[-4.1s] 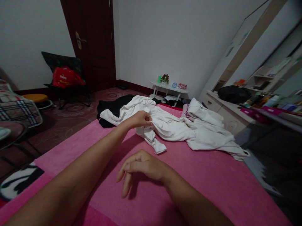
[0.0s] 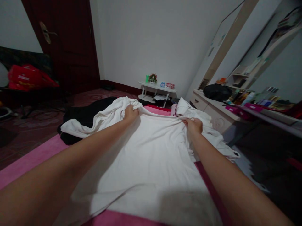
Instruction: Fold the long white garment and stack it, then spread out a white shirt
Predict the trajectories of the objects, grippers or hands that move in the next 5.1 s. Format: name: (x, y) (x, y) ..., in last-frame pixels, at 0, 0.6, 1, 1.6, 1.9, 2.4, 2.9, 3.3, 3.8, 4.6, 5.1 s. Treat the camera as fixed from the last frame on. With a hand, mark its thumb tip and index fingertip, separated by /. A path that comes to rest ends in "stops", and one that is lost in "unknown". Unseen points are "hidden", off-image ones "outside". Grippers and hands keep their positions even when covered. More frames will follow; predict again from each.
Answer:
white long-sleeved shirt: (149, 164) (153, 163) (155, 161) (156, 161) (155, 163) (155, 161) (155, 162) (153, 163) (152, 189) (151, 182) (153, 176)
right hand: (186, 119)/(187, 119) (169, 130)/(171, 126) (189, 138)/(188, 134) (206, 133)/(209, 135) (197, 133)/(197, 125) (189, 153)/(189, 154) (199, 162)/(199, 163) (186, 191)/(186, 181) outside/(186, 213) (168, 151)/(167, 149) unknown

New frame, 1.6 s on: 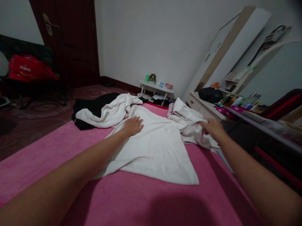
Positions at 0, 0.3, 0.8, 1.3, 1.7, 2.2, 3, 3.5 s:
white long-sleeved shirt: (153, 148) (153, 149) (152, 149) (153, 148) (152, 147) (151, 161) stops
left hand: (142, 126)/(142, 121) (142, 126)/(142, 120) (142, 126)/(142, 120) (143, 130)/(143, 123) (147, 149)/(151, 140) (157, 175)/(154, 177) (154, 130)/(156, 125) (152, 127)/(150, 121)
right hand: (195, 126)/(197, 128) (188, 125)/(189, 120) (181, 142)/(181, 143) (188, 149)/(188, 149) (176, 166)/(177, 160) (178, 184)/(176, 177) (164, 138)/(163, 137) unknown

